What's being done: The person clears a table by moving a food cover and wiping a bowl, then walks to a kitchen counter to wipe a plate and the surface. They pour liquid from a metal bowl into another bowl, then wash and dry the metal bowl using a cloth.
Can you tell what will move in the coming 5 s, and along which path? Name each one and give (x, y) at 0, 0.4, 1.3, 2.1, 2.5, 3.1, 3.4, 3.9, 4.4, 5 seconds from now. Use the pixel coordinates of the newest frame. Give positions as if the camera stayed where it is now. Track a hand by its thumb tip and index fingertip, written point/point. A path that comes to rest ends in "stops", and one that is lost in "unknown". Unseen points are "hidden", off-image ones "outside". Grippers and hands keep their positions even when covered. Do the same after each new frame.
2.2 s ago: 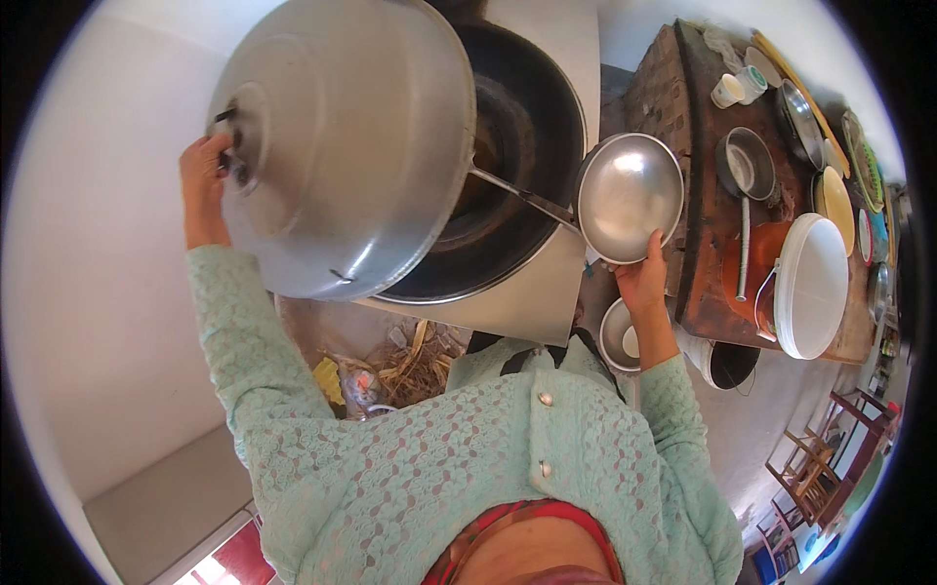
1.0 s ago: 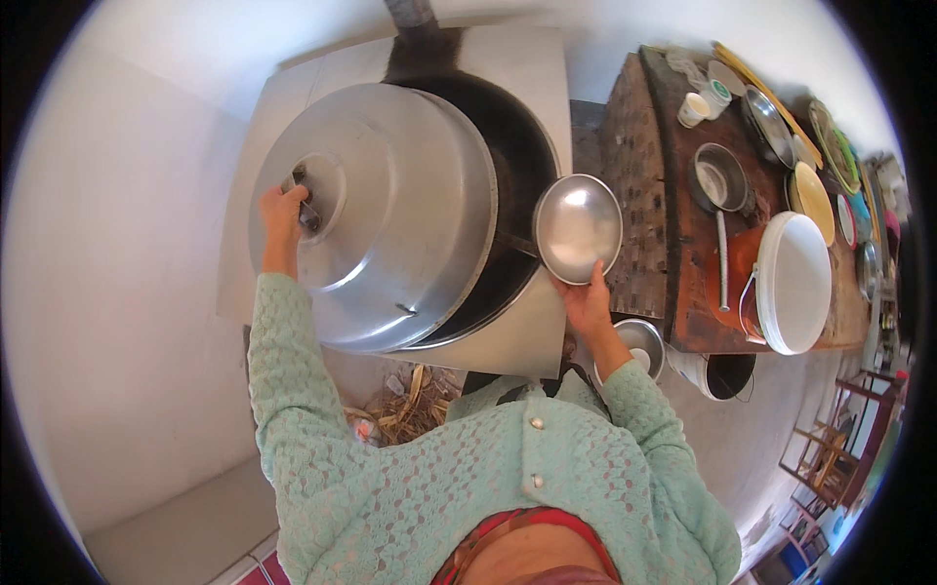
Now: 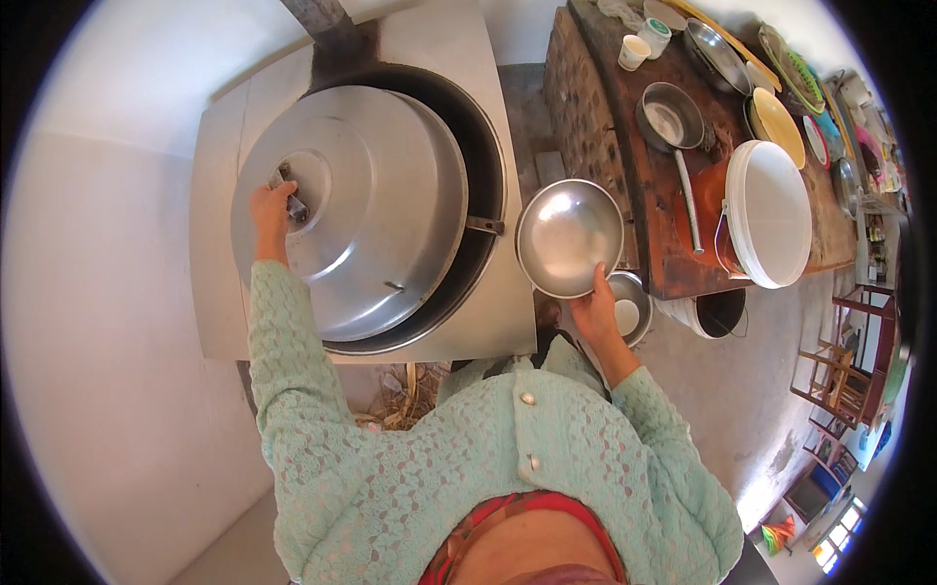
large domed metal wok lid: (350, 214) (346, 218) (380, 208) stops
shiny steel bowl: (570, 238) (568, 242) (609, 340) (700, 428) (695, 431) (683, 427) (661, 423) (633, 395) (624, 390) (636, 381)
left hand: (293, 181)/(285, 188) (281, 186)/(254, 192) (543, 345)/(543, 320) (534, 339)/(533, 315) (530, 338)/(534, 313) (519, 324)/(519, 294) (518, 324)/(518, 293) (502, 321)/(501, 298) (480, 317)/(469, 301) (471, 325)/(455, 310)
right hand: (603, 264)/(580, 256) (602, 269)/(580, 261) (630, 368)/(613, 360) (700, 452)/(690, 444) (694, 453)/(685, 446) (689, 446)/(683, 439) (670, 441)/(662, 435) (646, 410)/(642, 407) (639, 403)/(635, 399) (648, 396)/(640, 395)

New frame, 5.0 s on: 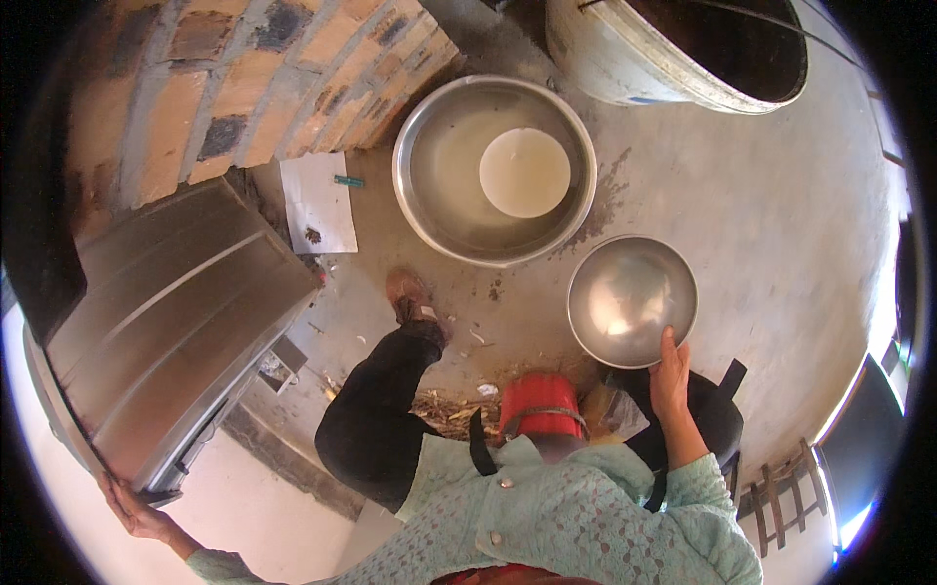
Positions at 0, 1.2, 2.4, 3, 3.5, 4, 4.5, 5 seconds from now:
shiny steel bowl: (631, 301) (593, 287) (533, 341) (372, 339) (287, 357) (266, 354) (285, 344) (291, 340)
large steel wash basin: (493, 171) (493, 171) (493, 171) (493, 171) (493, 171) (508, 158) stops
left hand: (115, 485)/(104, 474) (105, 439)/(89, 434) (482, 444)/(475, 338) (367, 384)/(348, 329) (309, 401)/(289, 352) (289, 405)/(277, 357) (303, 399)/(284, 345) (310, 397)/(291, 343)
right hand: (670, 331)/(656, 325) (634, 328)/(608, 299) (590, 334)/(567, 303) (619, 317)/(574, 275) (542, 250)/(551, 239) (551, 217)/(547, 221) (539, 216)/(541, 218) (539, 220)/(539, 221)

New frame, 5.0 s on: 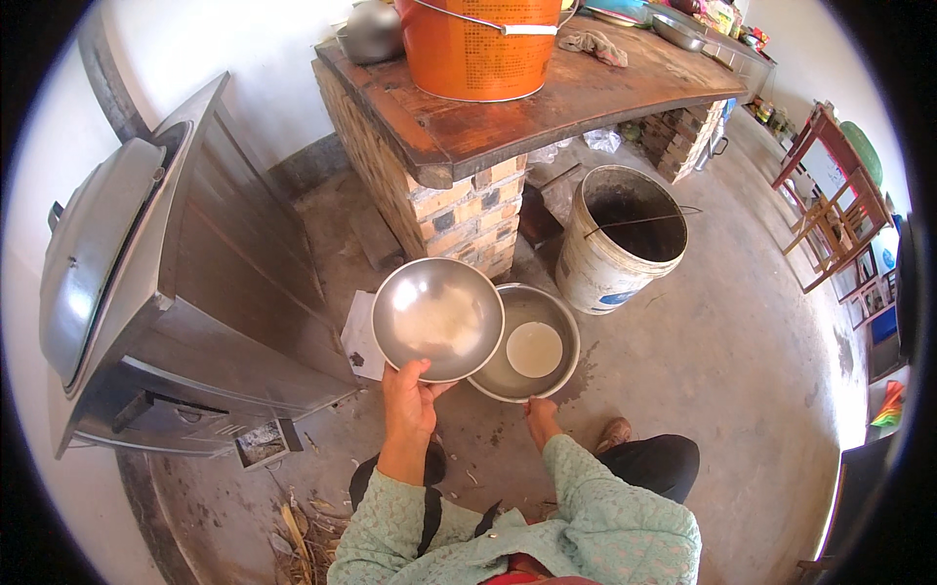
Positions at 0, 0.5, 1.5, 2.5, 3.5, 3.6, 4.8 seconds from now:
shiny steel bowl: (438, 320) (440, 320) (442, 327) (450, 318) (489, 320) stops
large steel wash basin: (520, 342) (525, 352) (529, 362) stops
gray and pink cloth: (593, 47) (593, 47) (593, 47) (604, 47) (591, 128) (595, 158) (475, 143)
left hand: (425, 364)/(417, 338) (428, 365)/(419, 336) (425, 371)/(418, 345) (433, 354)/(426, 335) (474, 357)/(466, 333) (472, 355)/(466, 334) (460, 361)/(456, 332)
right hand: (532, 396)/(532, 396) (536, 406)/(538, 405) (588, 294)/(573, 291) (596, 64)/(604, 59) (636, 113)/(637, 96) (636, 116)/(632, 96) (534, 324)/(526, 320)

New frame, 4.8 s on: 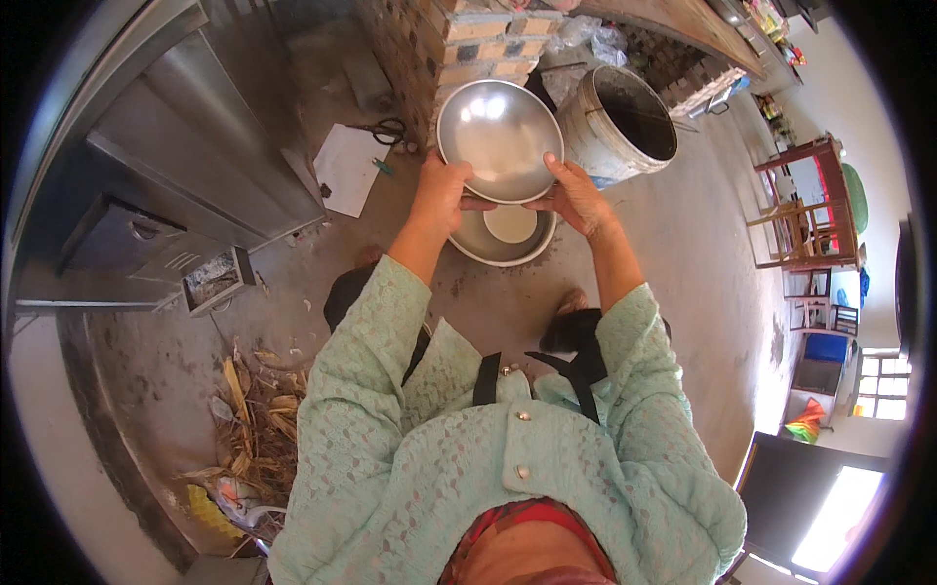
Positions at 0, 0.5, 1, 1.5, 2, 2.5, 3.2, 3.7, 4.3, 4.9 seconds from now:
shiny steel bowl: (499, 142) (458, 132) (435, 138) (442, 127) (445, 126) (439, 125) (453, 121) (449, 122) (430, 125) (440, 129)
white ceramic bowl: (509, 221) (509, 221) (506, 222) (503, 210) (520, 202) (505, 217) (524, 218) (535, 196) (510, 222) (519, 208)
left hand: (472, 169)/(468, 145) (440, 163)/(421, 138) (413, 174)/(402, 158) (421, 162)/(412, 146) (425, 162)/(417, 146) (420, 160)/(414, 145) (436, 161)/(416, 138) (433, 157)/(419, 138) (414, 160)/(403, 145) (420, 164)/(411, 147)
right hand: (551, 153)/(534, 155) (520, 239)/(516, 247) (504, 241)/(503, 242) (506, 231)/(505, 230) (544, 212)/(545, 210) (516, 232)/(518, 235) (526, 236)/(528, 231) (556, 212)/(559, 207) (524, 238)/(527, 236) (509, 230)/(513, 224)

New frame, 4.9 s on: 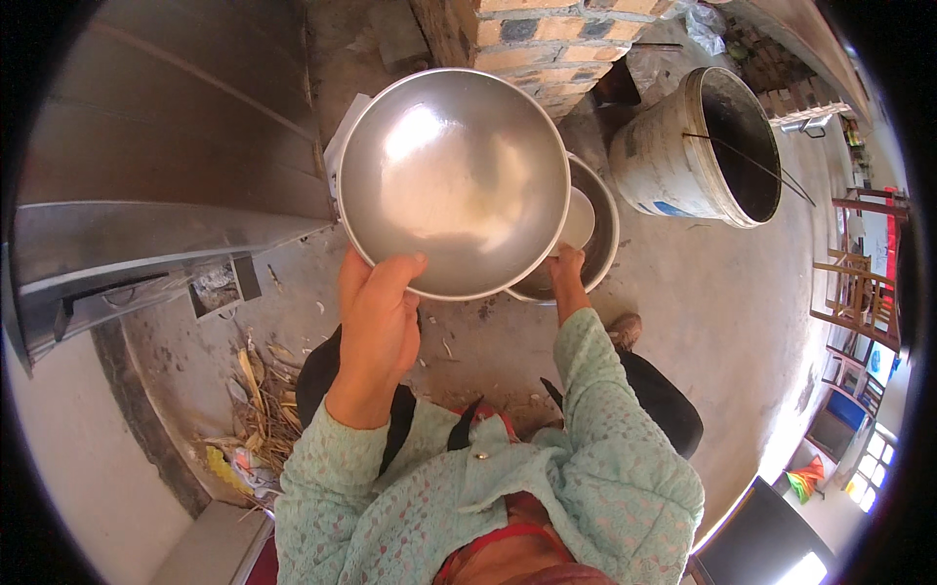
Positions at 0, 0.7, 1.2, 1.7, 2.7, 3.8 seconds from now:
shiny steel bowl: (454, 184) (478, 176) (493, 172) (520, 182) (512, 177) (531, 202)
white ceramic bowl: (575, 221) (627, 197) (720, 227) hidden hidden hidden
left hand: (413, 255)/(407, 211) (446, 242)/(435, 185) (459, 230)/(440, 179) (485, 232)/(464, 180) (478, 230)/(449, 172) (486, 259)/(478, 194)
right hand: (559, 243)/(565, 233) (660, 216)/(663, 189) (715, 279)/(718, 248) unknown

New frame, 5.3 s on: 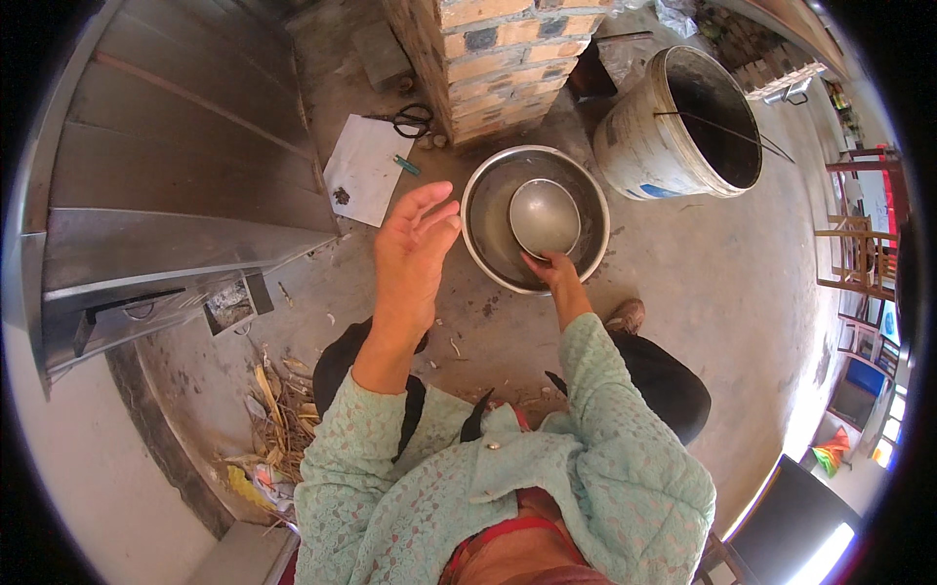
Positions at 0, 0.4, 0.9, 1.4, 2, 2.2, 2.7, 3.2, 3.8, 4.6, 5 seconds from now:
shiny steel bowl: (545, 219) (561, 217) (569, 197) (563, 204) (540, 219) (535, 215) (559, 221) (573, 207) (550, 224) (561, 209) (579, 199)
left hand: (454, 219)/(450, 189) (450, 220)/(449, 194) (446, 218)/(447, 193) (446, 226)/(447, 201) (458, 225)/(459, 199) (450, 225)/(451, 199) (460, 212)/(463, 188) (457, 214)/(459, 187) (455, 220)/(456, 194) (464, 220)/(466, 195) (473, 213)/(475, 188)
right hand: (542, 250)/(542, 243) (569, 246)/(586, 229) (596, 220)/(607, 188) (588, 227)/(601, 200) (543, 247)/(541, 239) (537, 246)/(536, 238) (580, 244)/(587, 230) (598, 225)/(607, 205) (561, 248)/(565, 241) (576, 239)/(590, 219) (613, 226)/(623, 198)

